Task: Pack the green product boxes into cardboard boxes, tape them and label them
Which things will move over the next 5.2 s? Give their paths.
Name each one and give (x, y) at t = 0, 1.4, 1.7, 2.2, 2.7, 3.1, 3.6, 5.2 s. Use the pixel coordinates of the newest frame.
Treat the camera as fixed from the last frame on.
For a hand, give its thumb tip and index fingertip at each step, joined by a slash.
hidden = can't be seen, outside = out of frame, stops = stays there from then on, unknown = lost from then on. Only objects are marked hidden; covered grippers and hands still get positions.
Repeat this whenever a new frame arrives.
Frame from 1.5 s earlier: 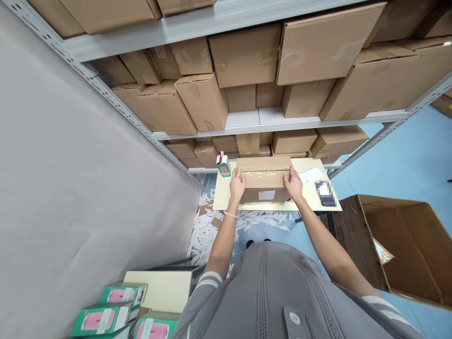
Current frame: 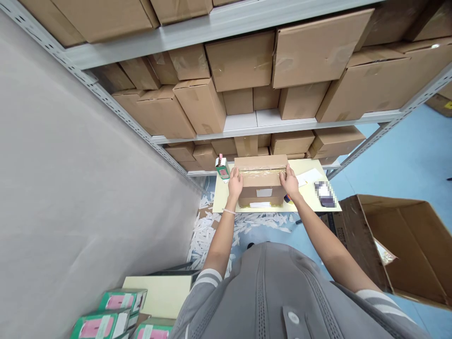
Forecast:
brown cardboard box: (261, 180) (261, 186) (259, 186) (259, 190) (258, 188) (258, 188) (260, 186) (253, 190)
orange and blue tape dispenser: (287, 199) (287, 199) (287, 199) (287, 199) (287, 199) (289, 173) (298, 176) (261, 181)
white label paper strip: (309, 177) (309, 177) (309, 177) (309, 177) (309, 177) (309, 177) (309, 177) (282, 180)
left hand: (241, 174)/(239, 168) (238, 191)/(235, 182) (239, 186)/(236, 178) (240, 188)/(238, 180) (250, 188)/(247, 178) (257, 190)/(256, 181) (257, 188)/(257, 179) (250, 173)/(252, 176)
right hand: (281, 173)/(288, 163) (282, 189)/(288, 178) (280, 185)/(286, 174) (278, 186)/(283, 176) (278, 186)/(282, 177) (289, 189)/(291, 181) (295, 196)/(297, 193) (276, 189)/(270, 189)

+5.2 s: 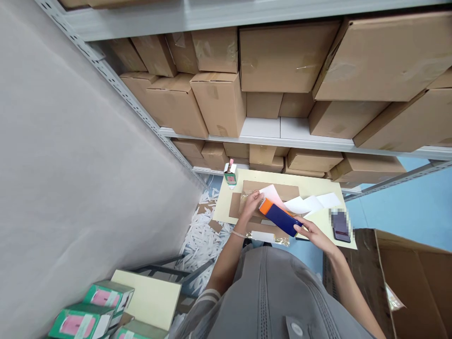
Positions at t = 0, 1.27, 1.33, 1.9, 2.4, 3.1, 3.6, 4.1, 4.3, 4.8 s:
brown cardboard box: (263, 213) (271, 210) (271, 211) (270, 211) (271, 210) (271, 207) (270, 208) (268, 211) stops
orange and blue tape dispenser: (280, 218) (319, 239) (320, 235) (310, 220) (310, 223) (310, 223) (312, 221) (295, 220) (281, 215) (279, 204)
white label paper strip: (297, 203) (296, 203) (297, 204) (298, 204) (296, 192) (325, 201) stops
left hand: (263, 193)/(265, 196) (258, 191)/(261, 192) (258, 191)/(262, 192) (259, 192)/(261, 194) (261, 194)/(264, 195) (261, 193)/(264, 196) (264, 195)/(267, 198) (266, 197)/(272, 202) (264, 197)/(267, 199) (263, 198)/(265, 196)
right hand: (293, 226)/(285, 219) (324, 250)/(325, 249) (322, 246)/(323, 245) (308, 218)/(312, 211) (326, 194)/(326, 191) (318, 214)/(324, 212) (310, 229)/(321, 222) (309, 236)/(303, 216) (295, 226)/(288, 209) (294, 206)/(287, 205)

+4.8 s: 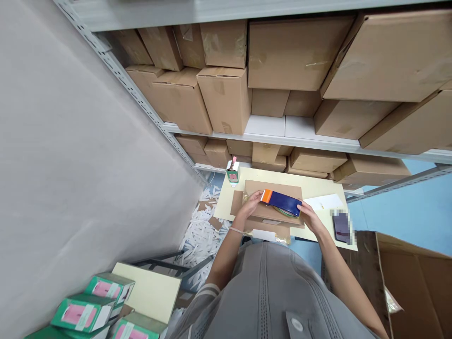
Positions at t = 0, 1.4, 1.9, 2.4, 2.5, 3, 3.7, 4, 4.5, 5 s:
orange and blue tape dispenser: (282, 202) (288, 201) (328, 205) (292, 199) (287, 197) (285, 199) (289, 197) (284, 196) (282, 199) (281, 200)
left hand: (266, 196)/(267, 194) (268, 199)/(263, 193) (263, 193)/(256, 191) unknown
right hand: (297, 205)/(290, 204) (286, 191)/(293, 201) (328, 194)/(334, 201) (291, 190)/(298, 196) (286, 188)/(294, 195) (283, 191)/(292, 198) (286, 188)/(295, 194) (280, 189)/(290, 194) (279, 192)/(290, 196) (280, 192)/(290, 198)

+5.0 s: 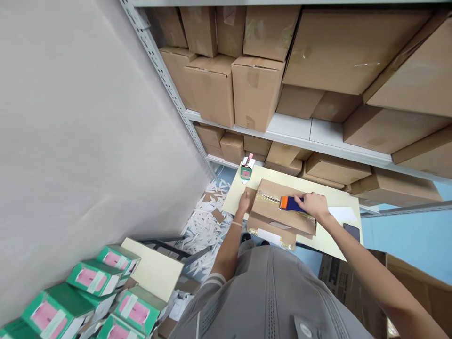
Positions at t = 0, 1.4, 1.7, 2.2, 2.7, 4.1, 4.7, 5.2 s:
brown cardboard box: (282, 212) (287, 212) (286, 211) (286, 211) hidden (284, 211) (286, 211) (303, 198)
orange and blue tape dispenser: (296, 204) (347, 223) (342, 220) (335, 220) (329, 229) (332, 238) stops
left hand: (250, 190)/(254, 191) (278, 200)/(279, 188) stops
right hand: (296, 197)/(305, 204) (347, 216)/(355, 223) (336, 211)/(347, 218) (332, 208)/(340, 213) (327, 220)/(336, 228) (313, 209)/(312, 210) (317, 208)/(313, 212) (350, 202)/(340, 203)

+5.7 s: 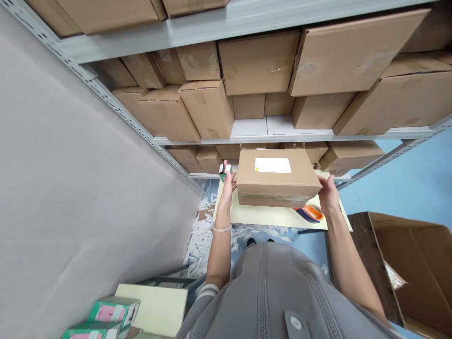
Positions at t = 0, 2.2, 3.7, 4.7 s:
brown cardboard box: (275, 175) (269, 194) (268, 202) (266, 204)
right hand: (330, 175)/(312, 179) (314, 195)/(302, 196) (300, 209)/(306, 191) (295, 214)/(297, 201)

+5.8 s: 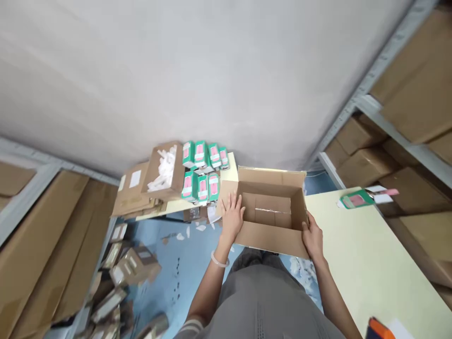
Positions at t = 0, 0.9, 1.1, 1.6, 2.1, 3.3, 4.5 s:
brown cardboard box: (269, 210) (208, 185) (208, 183) (212, 184) (205, 181) (200, 180) (206, 182)
handful of white paper scraps: hidden hidden hidden hidden (167, 177) (201, 180) (200, 182)
left hand: (242, 207)/(242, 195) (182, 186)/(184, 177) (174, 182)/(177, 173) (172, 174)/(172, 169) (170, 174)/(171, 173) (194, 183)/(194, 168) (182, 184)/(187, 172)
right hand: (304, 222)/(305, 210) (232, 187)/(237, 179) (232, 188)/(240, 181) (229, 184)/(236, 176) (224, 180)/(229, 169) (223, 182)/(222, 165) (232, 187)/(234, 172)

